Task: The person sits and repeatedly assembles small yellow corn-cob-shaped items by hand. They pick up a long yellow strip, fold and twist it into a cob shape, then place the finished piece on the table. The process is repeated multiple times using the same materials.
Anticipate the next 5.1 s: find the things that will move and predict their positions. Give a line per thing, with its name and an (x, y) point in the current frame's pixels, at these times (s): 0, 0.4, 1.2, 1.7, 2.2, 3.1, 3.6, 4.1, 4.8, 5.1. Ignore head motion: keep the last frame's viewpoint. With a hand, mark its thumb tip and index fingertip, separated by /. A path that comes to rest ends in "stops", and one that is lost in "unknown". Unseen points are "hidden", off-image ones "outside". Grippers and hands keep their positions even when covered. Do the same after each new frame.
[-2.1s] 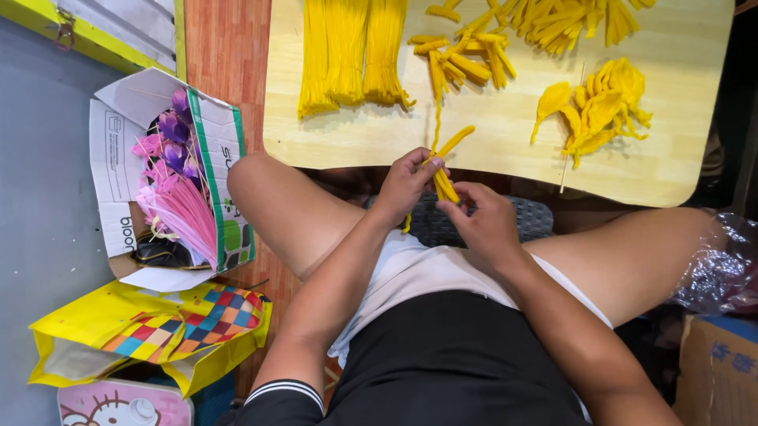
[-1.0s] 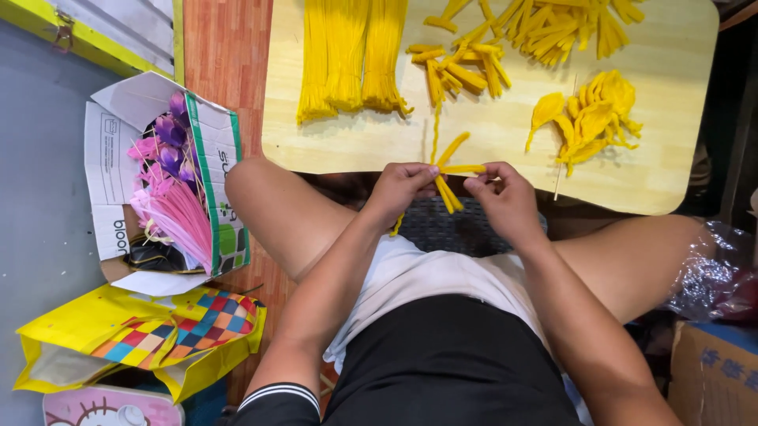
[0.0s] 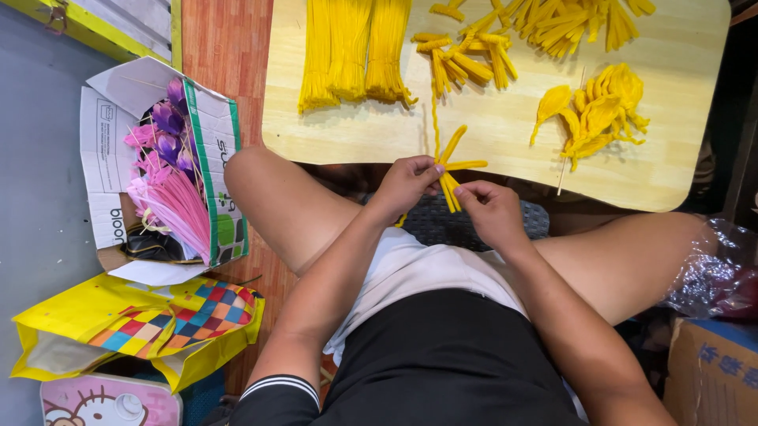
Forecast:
left hand: (440, 168)/(446, 171) (444, 181)/(444, 180) (444, 173)/(442, 173) (449, 172)/(448, 171) (452, 171)/(451, 169) (444, 175)/(444, 172) (446, 194)/(444, 178) (448, 189)/(443, 176) (440, 164)/(442, 161) (452, 180)/(453, 175)
right hand: (458, 189)/(456, 188) (472, 178)/(468, 179) (476, 176)/(473, 175) (500, 154)/(510, 124) (481, 175)/(477, 174) (455, 202)/(454, 198) (452, 199)/(448, 200) (449, 200)/(444, 199) (456, 193)/(449, 195) (457, 191)/(449, 192)

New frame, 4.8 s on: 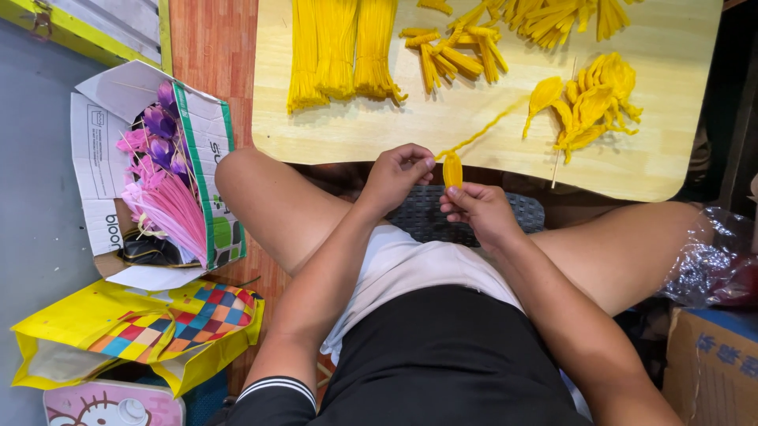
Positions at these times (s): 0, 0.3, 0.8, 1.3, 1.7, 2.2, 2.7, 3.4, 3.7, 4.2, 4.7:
yellow pipe-cleaner petal with twisted stem: (452, 172) (453, 172) (452, 161) (441, 139) (432, 135) (427, 133) (427, 133) (423, 130) (418, 150) (418, 159) (417, 162)
left hand: (431, 160)/(434, 157) (444, 176)/(445, 171) (447, 174)/(463, 160) (440, 153)/(456, 140) (430, 148)/(448, 134) (423, 143)/(437, 125) (429, 147)/(439, 127) (427, 150)/(433, 130) (406, 126)/(411, 124) (407, 144)/(414, 134) (404, 136)/(409, 134)
right hand: (449, 188)/(442, 190) (450, 187)/(442, 188) (449, 177)/(442, 178) (443, 160)/(445, 168) (458, 126)/(455, 119) (443, 140)/(435, 141) (435, 146)/(428, 144) (429, 153)/(421, 162) (425, 161)/(421, 179) (427, 174)/(423, 185) (424, 174)/(418, 184)

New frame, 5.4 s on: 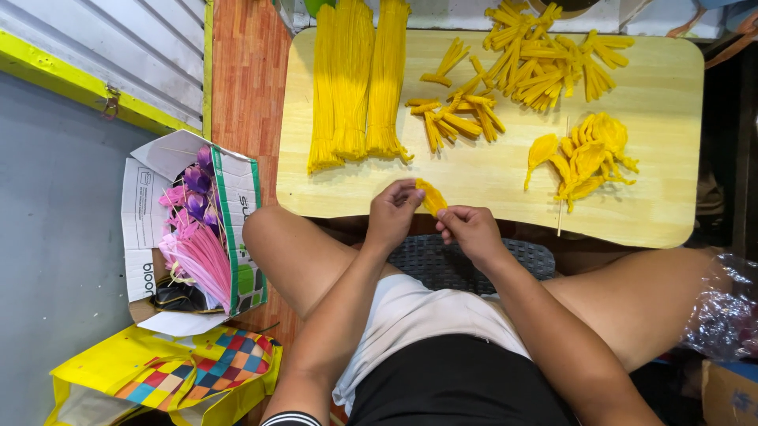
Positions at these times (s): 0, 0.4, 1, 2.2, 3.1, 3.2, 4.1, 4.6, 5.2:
yellow pipe-cleaner petal with twisted stem: (432, 199) (442, 190) (428, 185) (418, 178) (427, 216) (426, 218) (434, 225) (436, 218) (445, 233)
left hand: (422, 191)/(418, 181) (437, 218)/(453, 198) (411, 204)/(446, 181) (401, 199)/(435, 169) (434, 215)/(438, 223) (435, 215)/(440, 223) (440, 229)/(439, 238) (436, 222)/(443, 228) (451, 238)/(458, 241)
right hand: (441, 212)/(435, 217) (453, 205)/(448, 209) (450, 193)/(455, 179) (441, 185)/(444, 180) (441, 214)/(438, 205) (441, 217)/(437, 210) (456, 227)/(450, 216) (474, 213)/(474, 208) (448, 209)/(445, 210)

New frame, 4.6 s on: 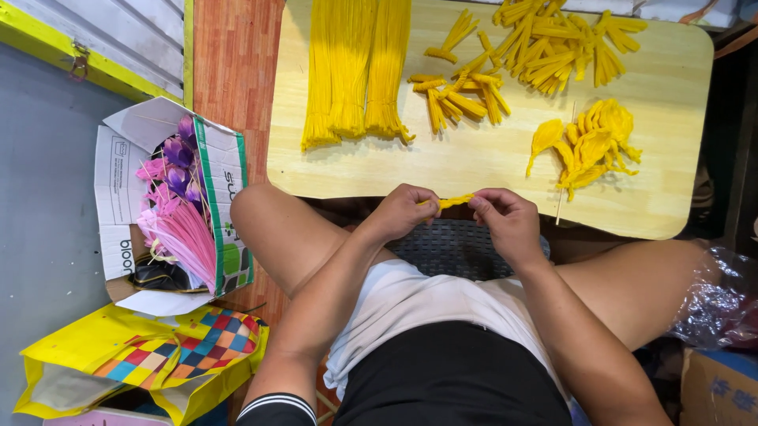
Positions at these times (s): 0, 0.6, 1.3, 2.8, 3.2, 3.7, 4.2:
yellow pipe-cleaner petal with twisted stem: (436, 204) (445, 220) (447, 236) (456, 193) (448, 212) (459, 215) (450, 191)
left hand: (436, 208)/(443, 214) (452, 226)/(459, 228) (457, 243)/(457, 241) (451, 202)/(448, 199) (448, 207)/(456, 214) (455, 220)/(457, 219) (454, 200)/(451, 184)
right hand: (475, 200)/(475, 195) (450, 195)/(446, 196) (454, 213)/(458, 216) (456, 197)/(451, 204) (465, 208)/(456, 196) (463, 217)/(458, 215) (452, 211)/(447, 224)

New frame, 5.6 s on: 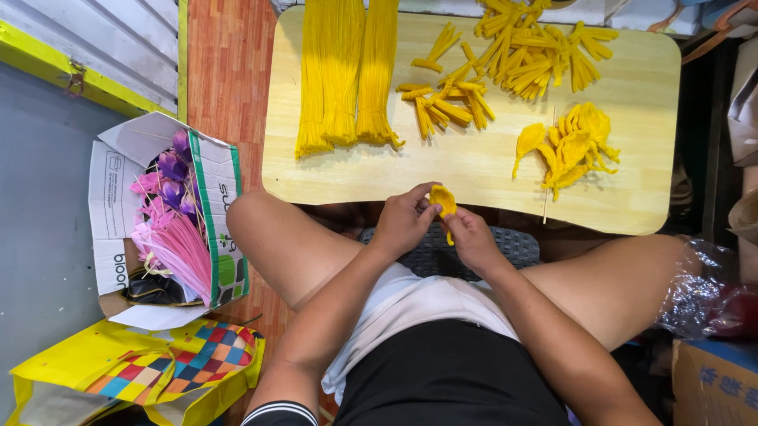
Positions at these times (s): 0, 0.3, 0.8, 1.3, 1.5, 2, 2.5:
left hand: (438, 207)/(437, 186) (439, 209)/(439, 188) (445, 211)/(449, 189) (439, 199)/(444, 186) (429, 188)/(439, 182) (435, 195)/(432, 174) (442, 207)/(435, 189)

